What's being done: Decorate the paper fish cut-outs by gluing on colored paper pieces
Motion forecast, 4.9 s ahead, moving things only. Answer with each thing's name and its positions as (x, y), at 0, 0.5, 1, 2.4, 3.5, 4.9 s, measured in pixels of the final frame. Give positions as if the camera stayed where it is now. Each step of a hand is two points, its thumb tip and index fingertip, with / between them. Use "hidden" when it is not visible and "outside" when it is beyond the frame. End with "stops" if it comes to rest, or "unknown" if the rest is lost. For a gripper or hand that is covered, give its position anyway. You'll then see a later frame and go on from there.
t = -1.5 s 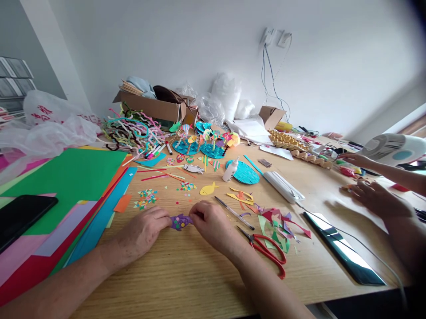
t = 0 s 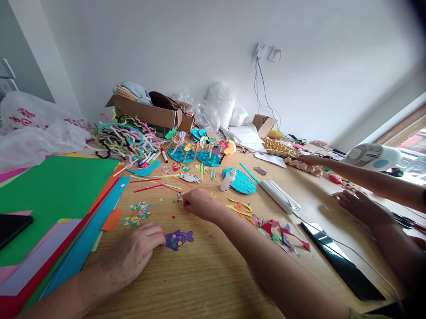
small red paper dot: (173, 216) (173, 216) (173, 216) (173, 217) (163, 220) hidden
left hand: (144, 247)/(165, 252) (147, 246)/(165, 253) (145, 247)/(166, 253) (146, 244)/(166, 249) (161, 224)/(164, 227) (155, 239)/(162, 248)
right hand: (185, 208)/(185, 208) (185, 208)/(186, 207) (190, 200)/(183, 202) (177, 214)/(172, 217) (166, 223)/(166, 224) (183, 239)/(180, 241)

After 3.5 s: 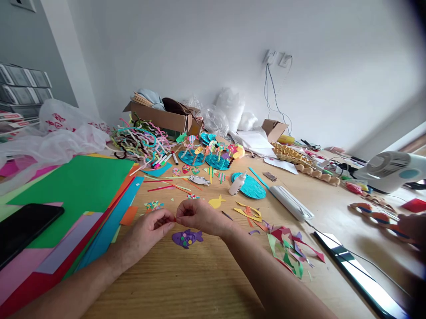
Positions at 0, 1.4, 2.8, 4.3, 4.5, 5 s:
left hand: (173, 222)/(176, 225) (167, 236)/(174, 245) stops
right hand: (178, 221)/(178, 222) (194, 238)/(190, 240) (193, 235)/(189, 238) (198, 202)/(195, 203) (195, 203)/(196, 203) (201, 202)/(197, 204)

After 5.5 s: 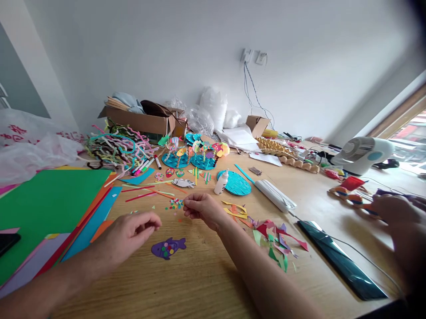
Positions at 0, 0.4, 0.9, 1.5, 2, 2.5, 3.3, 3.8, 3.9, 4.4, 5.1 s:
left hand: (154, 227)/(160, 231) (183, 206)/(184, 209) (190, 204)/(185, 207) (188, 206)/(183, 208) (187, 205)/(182, 207) (188, 204)/(182, 208) (149, 256)/(155, 264) (151, 257)/(157, 268) (152, 257)/(156, 267) stops
right hand: (181, 201)/(184, 206) (184, 201)/(186, 206) (184, 201)/(186, 204) (184, 204)/(187, 208) (185, 206)/(186, 207) (187, 206)/(184, 209) (181, 233)/(177, 236) (176, 239)/(172, 243) stops

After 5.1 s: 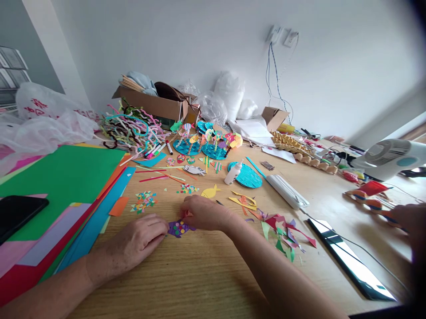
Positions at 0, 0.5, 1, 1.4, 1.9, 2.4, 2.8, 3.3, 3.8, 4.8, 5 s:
left hand: (163, 231)/(166, 241) (164, 231)/(169, 239) (164, 231)/(169, 239) (163, 230)/(169, 238) (161, 230)/(167, 239) (161, 230)/(167, 238) (170, 222)/(169, 229) (183, 223)/(182, 230) (162, 226)/(167, 235) stops
right hand: (187, 219)/(183, 221) (187, 220)/(182, 224) (187, 221)/(181, 225) (187, 221)/(181, 225) (187, 221)/(181, 225) (189, 216)/(184, 219) (181, 224)/(177, 226) (191, 225)/(186, 228) stops

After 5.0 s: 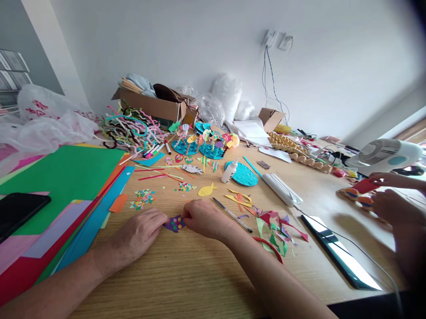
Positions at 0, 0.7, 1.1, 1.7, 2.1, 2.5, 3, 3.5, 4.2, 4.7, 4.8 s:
left hand: (158, 222)/(166, 230) (158, 222)/(166, 230) (157, 222)/(164, 232) (157, 221)/(162, 233) (157, 223)/(164, 232) (157, 212)/(163, 212) (160, 224)/(162, 219) (161, 219)/(166, 216) (161, 216)/(165, 220) (161, 219)/(164, 222) (161, 221)/(164, 222)
right hand: (188, 220)/(185, 223) (188, 219)/(184, 223) (187, 219)/(182, 223) (186, 220)/(181, 224) (186, 221)/(181, 224) (207, 217)/(201, 218) (214, 251)/(221, 251) (210, 234)/(197, 222) (197, 220)/(190, 218) stops

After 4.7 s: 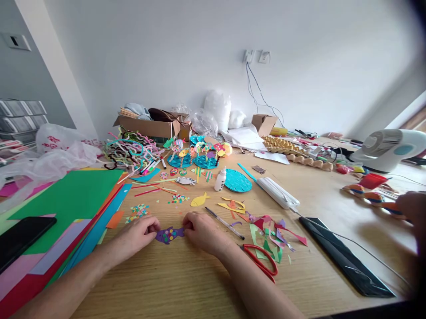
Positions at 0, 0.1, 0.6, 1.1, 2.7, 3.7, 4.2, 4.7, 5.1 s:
purple paper fish cut-out: (169, 235) (169, 235) (168, 235) (168, 235) (176, 214) (194, 172) (195, 177) (193, 177) hidden
left hand: (154, 232)/(158, 235) (155, 234)/(157, 235) (153, 236)/(158, 234) (157, 228)/(164, 228) (167, 209)/(164, 214) (168, 223)/(171, 231) stops
right hand: (189, 231)/(183, 229) (189, 231)/(183, 230) (186, 231)/(182, 230) (185, 230)/(180, 232) (191, 215)/(188, 214) (198, 171)/(201, 170) (197, 176)/(201, 174) (198, 176)/(201, 174) (188, 172)/(188, 171)

